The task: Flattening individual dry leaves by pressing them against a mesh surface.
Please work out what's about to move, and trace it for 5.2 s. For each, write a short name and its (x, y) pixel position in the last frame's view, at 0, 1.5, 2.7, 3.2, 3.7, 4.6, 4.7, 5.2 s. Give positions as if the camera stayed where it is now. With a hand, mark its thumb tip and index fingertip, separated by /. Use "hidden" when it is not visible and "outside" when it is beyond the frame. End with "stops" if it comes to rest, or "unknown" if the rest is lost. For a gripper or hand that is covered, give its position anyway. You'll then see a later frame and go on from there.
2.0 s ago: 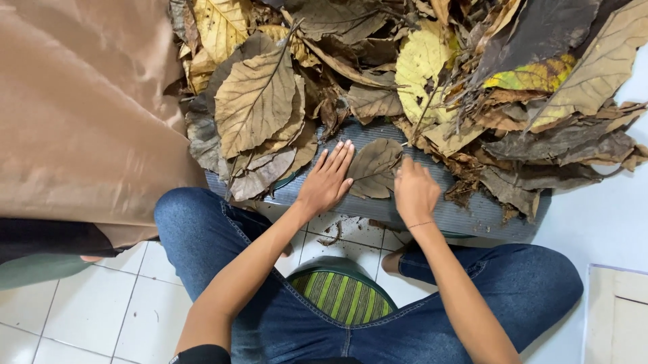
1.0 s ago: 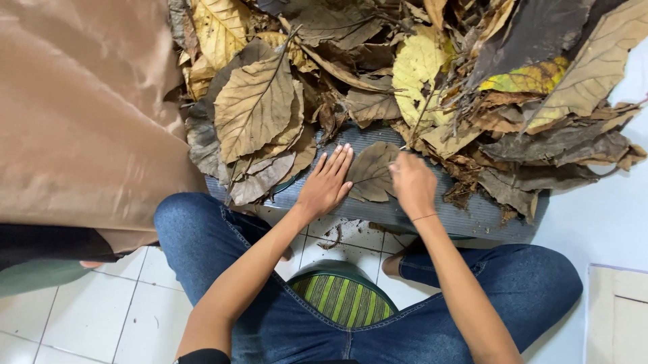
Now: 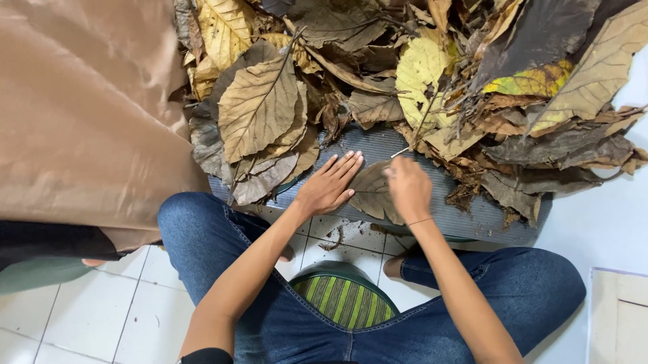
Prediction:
small brown dry leaf: (377, 190) (373, 192) (380, 173) (380, 173) (379, 175) (370, 176) (370, 177) (340, 170)
crumpled gray-beige cloth: (389, 171) (385, 179) (414, 169) (416, 171) (433, 172) (448, 181) stops
left hand: (355, 191)/(363, 160) (356, 194)/(364, 162) (353, 183)/(354, 152) (351, 182)/(350, 150) (347, 183)/(352, 152) (341, 189)/(333, 174) (340, 190)/(334, 176) (311, 194)/(306, 171)
right hand: (386, 174)/(393, 174) (378, 180)/(387, 179) (411, 170)/(420, 171) (413, 173)/(422, 174) (420, 173)/(436, 167) (395, 180)/(406, 172) (393, 180)/(404, 172) (374, 161)/(378, 157)

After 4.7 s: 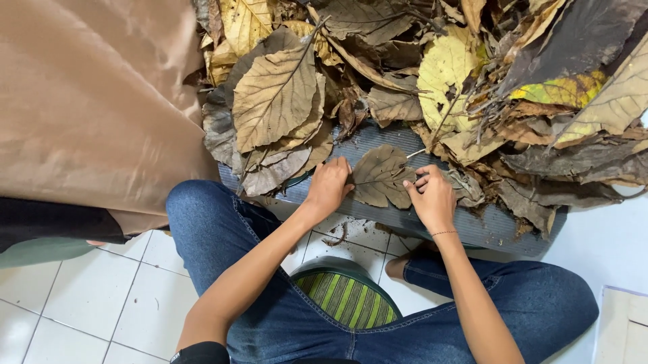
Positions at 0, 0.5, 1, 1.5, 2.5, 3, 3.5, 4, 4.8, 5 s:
small brown dry leaf: (383, 177) (353, 168) (266, 76) (278, 89) (284, 96) stops
dark gray dry leaf: (570, 42) (570, 42) (570, 42) (570, 42) (570, 42) (570, 42) (570, 42) (577, 47) (499, 82) (428, 148)
left hand: (351, 188)/(346, 174) (323, 191)/(319, 167) (237, 115)/(222, 76) (291, 131)/(265, 104) (295, 130)/(268, 111) (323, 145)/(303, 112) (384, 163)/(387, 138) (524, 94)/(518, 82) (420, 131)/(417, 128) (363, 167)/(359, 169)
right hand: (406, 183)/(418, 175) (390, 162)/(394, 159) (297, 65)/(291, 57) (276, 113)/(273, 92) (291, 127)/(289, 103) (426, 151)/(426, 148) (525, 120)/(522, 122) (523, 123)/(517, 130) (527, 131)/(524, 135) (510, 146)/(495, 143)

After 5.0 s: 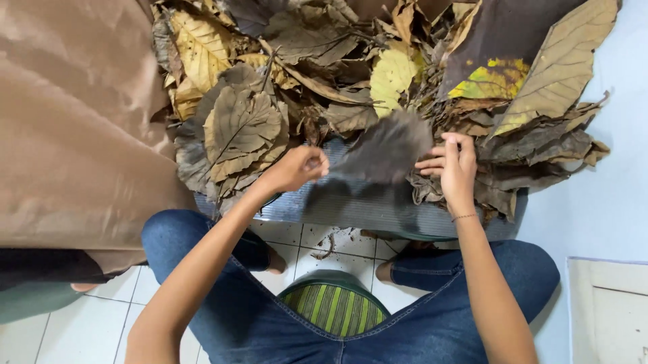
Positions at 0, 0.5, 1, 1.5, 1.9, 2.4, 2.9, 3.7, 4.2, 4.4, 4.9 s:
dark gray dry leaf: (387, 149) (358, 196) (359, 191) (359, 186) (360, 186) (359, 185) (359, 185) (354, 184) (353, 183) (356, 184) (359, 178)
crumpled gray-beige cloth: (424, 188) (424, 188) (417, 177) (423, 173) (411, 171) (452, 161) (445, 167) (411, 175) (438, 169) (388, 175) (334, 198)
left hand: (327, 173)/(324, 175) (311, 206)/(306, 205) (317, 201)/(309, 202) (318, 199)/(310, 201) (321, 201)/(313, 198) (322, 203)/(313, 199) (321, 204)/(313, 199) (314, 204)/(308, 201) (315, 205)/(309, 201) (321, 209)/(316, 203) (320, 212)/(315, 202)
right hand: (453, 138)/(443, 137) (389, 182)/(396, 176) (413, 181)/(430, 170) (427, 172)/(431, 168) (413, 171)/(416, 170) (464, 161)/(469, 159) (454, 166)/(460, 159) (412, 176)/(422, 168) (441, 169)/(443, 169) (388, 169)/(390, 167) (334, 210)/(334, 201)

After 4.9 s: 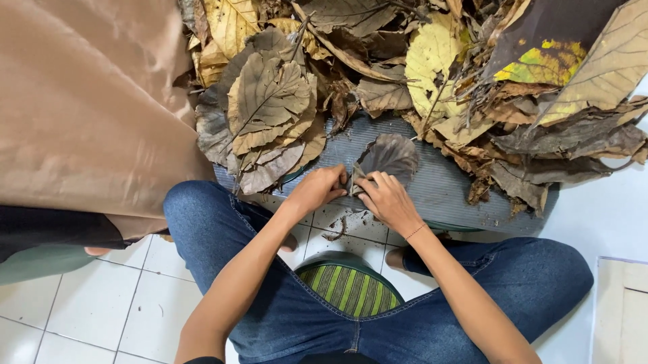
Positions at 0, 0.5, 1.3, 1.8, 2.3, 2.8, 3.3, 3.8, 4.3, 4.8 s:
crumpled gray-beige cloth: (359, 182) (360, 183) (360, 184) (359, 185) (359, 184) (360, 185) (404, 162) (382, 170) (355, 190) (353, 191)
right hand: (360, 194)/(359, 184) (361, 193)/(363, 186) (361, 193)/(362, 184) (360, 192)/(362, 184) (360, 194)/(362, 183) (361, 194)/(361, 183) (406, 170)/(406, 160) (379, 180)/(384, 169) (360, 196)/(361, 185) (355, 198)/(355, 187)

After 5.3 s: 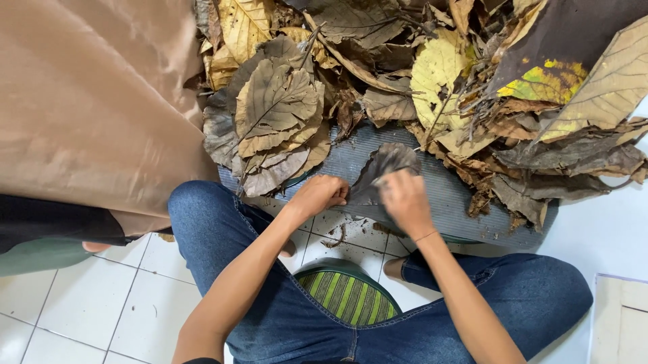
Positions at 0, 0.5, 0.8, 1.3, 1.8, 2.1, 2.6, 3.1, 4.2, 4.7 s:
dark gray dry leaf: (383, 171) (385, 178) (390, 173) (394, 177) (381, 182) (383, 178) (394, 178) (391, 173) (394, 174) (398, 173)
crumpled gray-beige cloth: (382, 183) (413, 172) (359, 196) (358, 199) (392, 177) (379, 183) (359, 198) (372, 189) (362, 191) (356, 190)
right hand: (381, 189)/(382, 180) (411, 178)/(418, 171) (363, 205)/(364, 194) (360, 203)/(362, 197) (388, 184)/(394, 178) (378, 191)/(382, 182) (362, 207)/(364, 196) (375, 195)/(375, 188) (365, 198)/(366, 193) (361, 194)/(359, 189)

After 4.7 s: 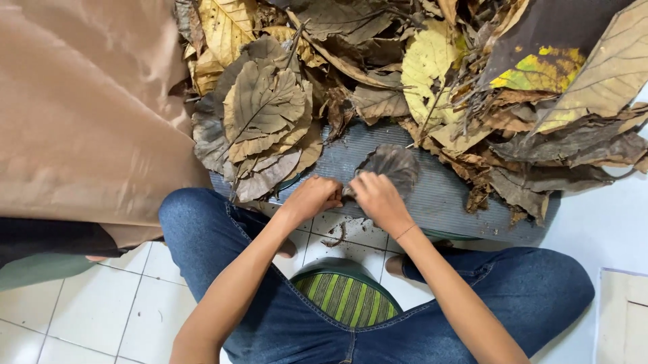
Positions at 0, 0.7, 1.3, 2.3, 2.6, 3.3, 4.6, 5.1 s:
dark gray dry leaf: (392, 170) (391, 170) (372, 180) (381, 170) (378, 177) (380, 168) (367, 180) (365, 183)
crumpled gray-beige cloth: (350, 189) (359, 179) (384, 163) (362, 190) (414, 165) (368, 187) (371, 154) (367, 158)
right hand: (356, 193)/(354, 188) (363, 185)/(361, 174) (381, 172)/(387, 164) (367, 198)/(369, 187) (413, 169)/(420, 164) (368, 187)/(370, 182) (374, 160)/(374, 149) (364, 164)/(369, 154)

